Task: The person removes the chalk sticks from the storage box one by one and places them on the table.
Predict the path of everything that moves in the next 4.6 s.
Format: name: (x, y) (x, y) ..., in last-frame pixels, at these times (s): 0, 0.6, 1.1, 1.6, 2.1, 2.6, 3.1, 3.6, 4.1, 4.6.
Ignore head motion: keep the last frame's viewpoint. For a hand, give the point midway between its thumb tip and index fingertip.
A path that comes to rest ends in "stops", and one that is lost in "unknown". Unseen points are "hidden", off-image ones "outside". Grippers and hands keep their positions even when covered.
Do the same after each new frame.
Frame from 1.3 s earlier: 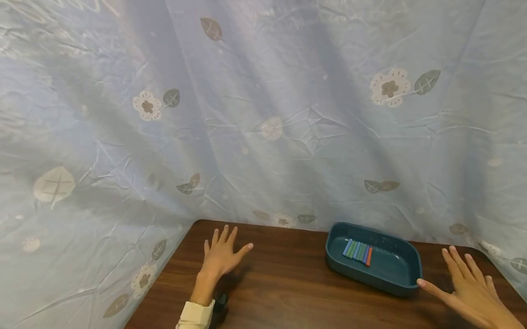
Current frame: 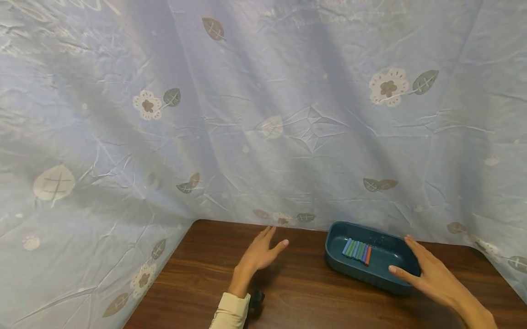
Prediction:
left hand: (280, 232) (297, 233) (308, 234) (316, 235) (321, 234) (327, 235) (329, 240) stops
right hand: (397, 249) (391, 248) (382, 247) (376, 247) (371, 247) (368, 248) (367, 250) stops

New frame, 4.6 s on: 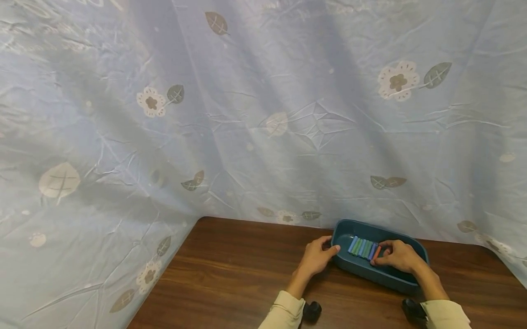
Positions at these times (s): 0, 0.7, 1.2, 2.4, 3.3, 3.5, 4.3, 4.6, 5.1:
orange chalk stick: (376, 254) (373, 245) (367, 249) (352, 278) (348, 295) (349, 296) (351, 300) stops
right hand: (373, 252) (371, 242) (363, 248) (349, 273) (344, 289) (345, 291) (348, 295) (348, 294) (349, 283)

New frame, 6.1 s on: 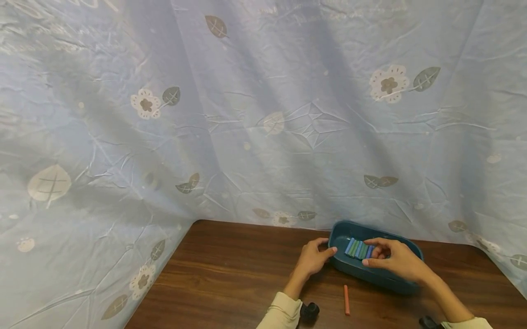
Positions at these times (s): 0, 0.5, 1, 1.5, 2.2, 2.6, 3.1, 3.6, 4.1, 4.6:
dark blue chalk stick: (369, 252) (369, 252) (369, 252) (369, 252) (369, 252) (369, 251) (369, 250) (364, 243) (356, 246) (353, 255)
right hand: (361, 250) (366, 246) (369, 247) (369, 248) (368, 252) (367, 252) (368, 250) (361, 242) (353, 245) (350, 252)

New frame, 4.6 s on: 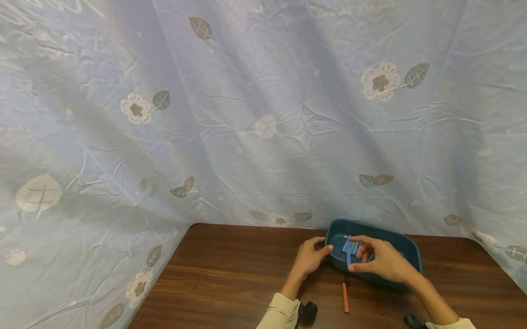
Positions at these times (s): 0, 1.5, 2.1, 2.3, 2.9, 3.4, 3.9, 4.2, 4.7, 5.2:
dark blue chalk stick: (349, 254) (346, 282) (349, 292) (349, 294) stops
right hand: (347, 251) (344, 279) (347, 289) (347, 290) (347, 294) (347, 295) (346, 295) (346, 293) (343, 283) (343, 273)

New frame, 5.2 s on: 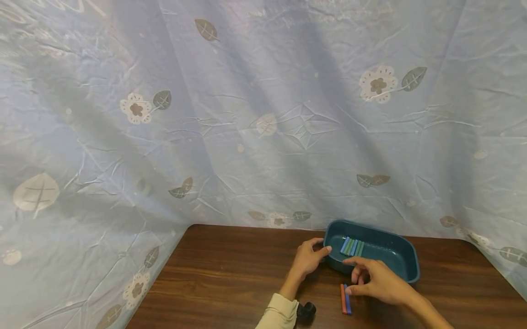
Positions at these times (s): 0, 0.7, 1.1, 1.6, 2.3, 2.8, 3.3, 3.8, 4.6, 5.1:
right hand: (342, 274) (346, 255) (351, 246) (354, 242) (360, 245) (360, 249) (360, 249) (359, 251) (359, 246) (358, 242)

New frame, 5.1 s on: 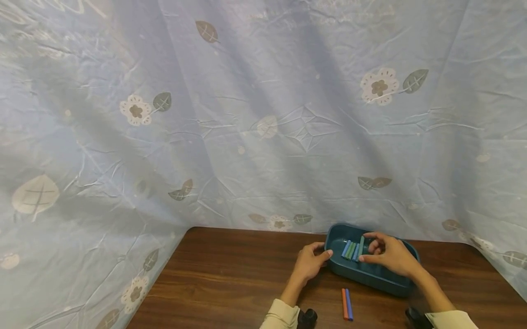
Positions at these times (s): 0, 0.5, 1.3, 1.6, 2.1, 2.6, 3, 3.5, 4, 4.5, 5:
teal green chalk stick: (361, 247) (359, 253) (356, 269) (357, 275) (352, 286) (352, 293) (354, 296) (354, 300) stops
right hand: (360, 245) (357, 251) (356, 267) (356, 271) (350, 284) (350, 290) (352, 293) (353, 298) stops

